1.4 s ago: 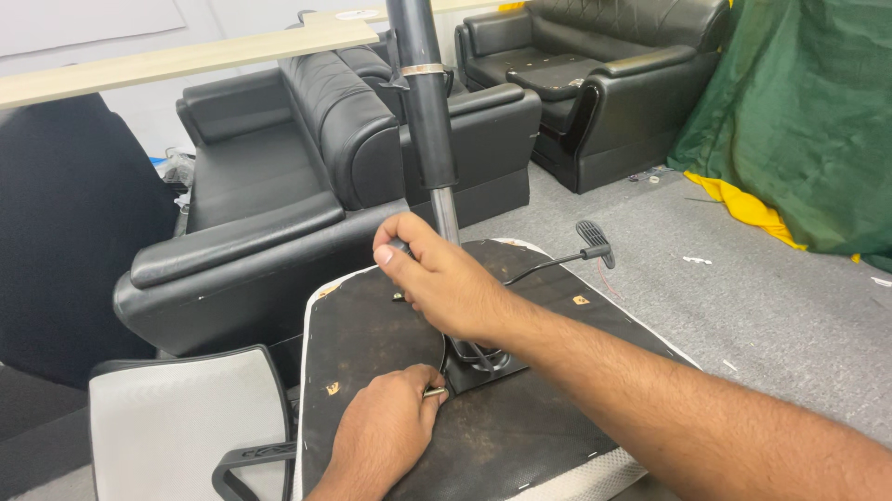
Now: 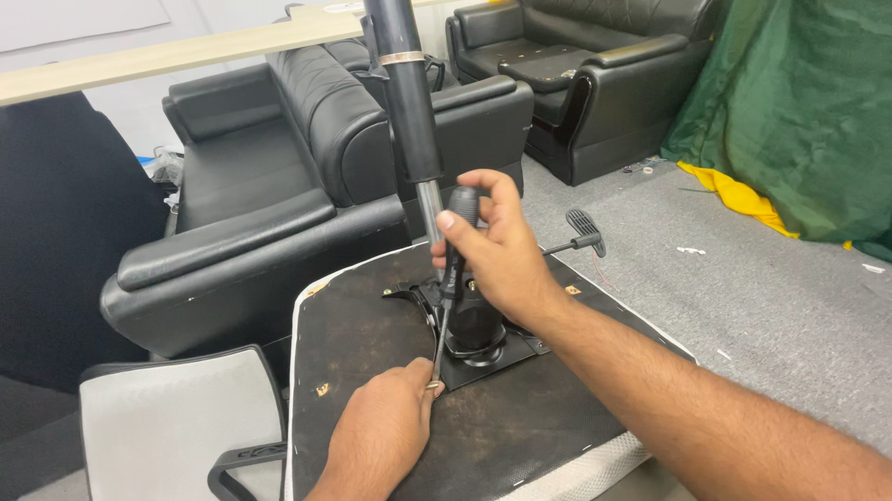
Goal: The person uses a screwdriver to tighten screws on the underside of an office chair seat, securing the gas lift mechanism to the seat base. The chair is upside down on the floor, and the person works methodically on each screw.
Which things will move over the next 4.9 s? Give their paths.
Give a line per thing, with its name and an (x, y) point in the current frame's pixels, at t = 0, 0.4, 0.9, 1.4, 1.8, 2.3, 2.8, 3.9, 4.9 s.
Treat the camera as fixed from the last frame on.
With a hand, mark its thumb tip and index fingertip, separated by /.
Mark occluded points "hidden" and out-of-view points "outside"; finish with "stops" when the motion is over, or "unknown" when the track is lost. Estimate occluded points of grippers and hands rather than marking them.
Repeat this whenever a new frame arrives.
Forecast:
black-handled screwdriver: (452, 283) (530, 291) (522, 297) (453, 293) (444, 285) (444, 291) (444, 288) (414, 298) (406, 310)
right hand: (445, 218)/(458, 182) (555, 228)/(562, 212) (543, 230)/(551, 212) (437, 230)/(445, 198) (430, 235)/(435, 200) (424, 248)/(442, 208) (421, 242)/(445, 200) (392, 245)/(386, 206) (358, 268)/(362, 221)

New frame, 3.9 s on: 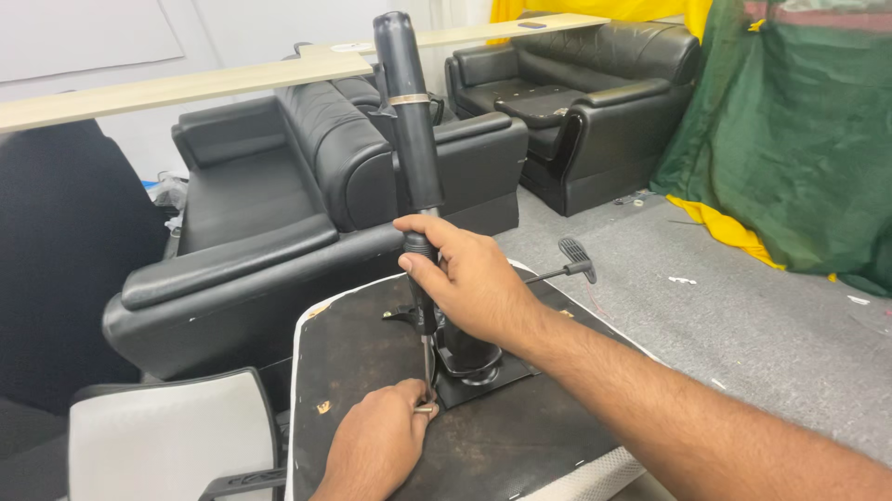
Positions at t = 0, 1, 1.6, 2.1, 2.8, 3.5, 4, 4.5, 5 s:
black-handled screwdriver: (424, 312) (417, 322) (421, 331) (426, 317) (431, 311) (427, 313) stops
right hand: (407, 261)/(402, 225) (375, 279)/(381, 237) (366, 276)/(408, 262) (390, 255)/(428, 255) (395, 244)/(440, 249) (385, 252)/(402, 237) (402, 289)/(393, 241) (401, 286)/(395, 235) (391, 269)/(402, 235)

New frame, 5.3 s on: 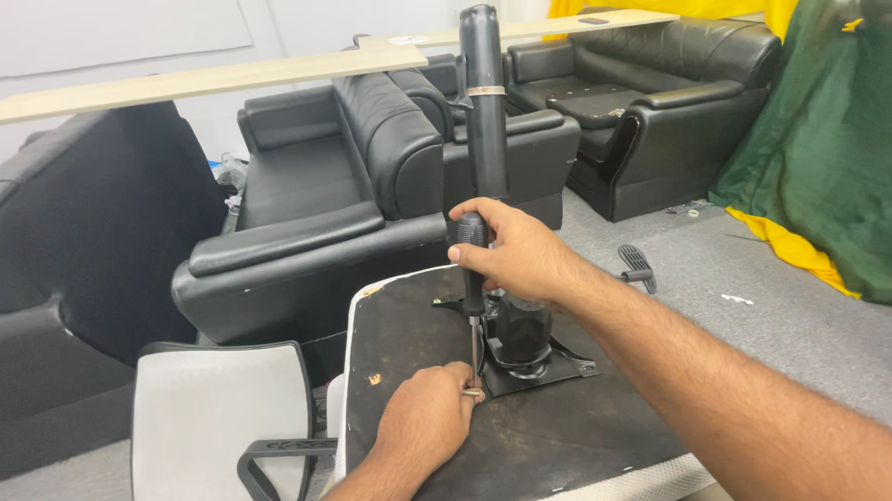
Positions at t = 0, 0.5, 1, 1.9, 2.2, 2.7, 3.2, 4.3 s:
right hand: (451, 254)/(451, 219) (466, 249)/(464, 223) (463, 252)/(457, 221) (453, 281)/(445, 262) (439, 250)/(464, 241) (464, 281)/(449, 252) (462, 265)/(457, 255) (428, 267)/(460, 239)

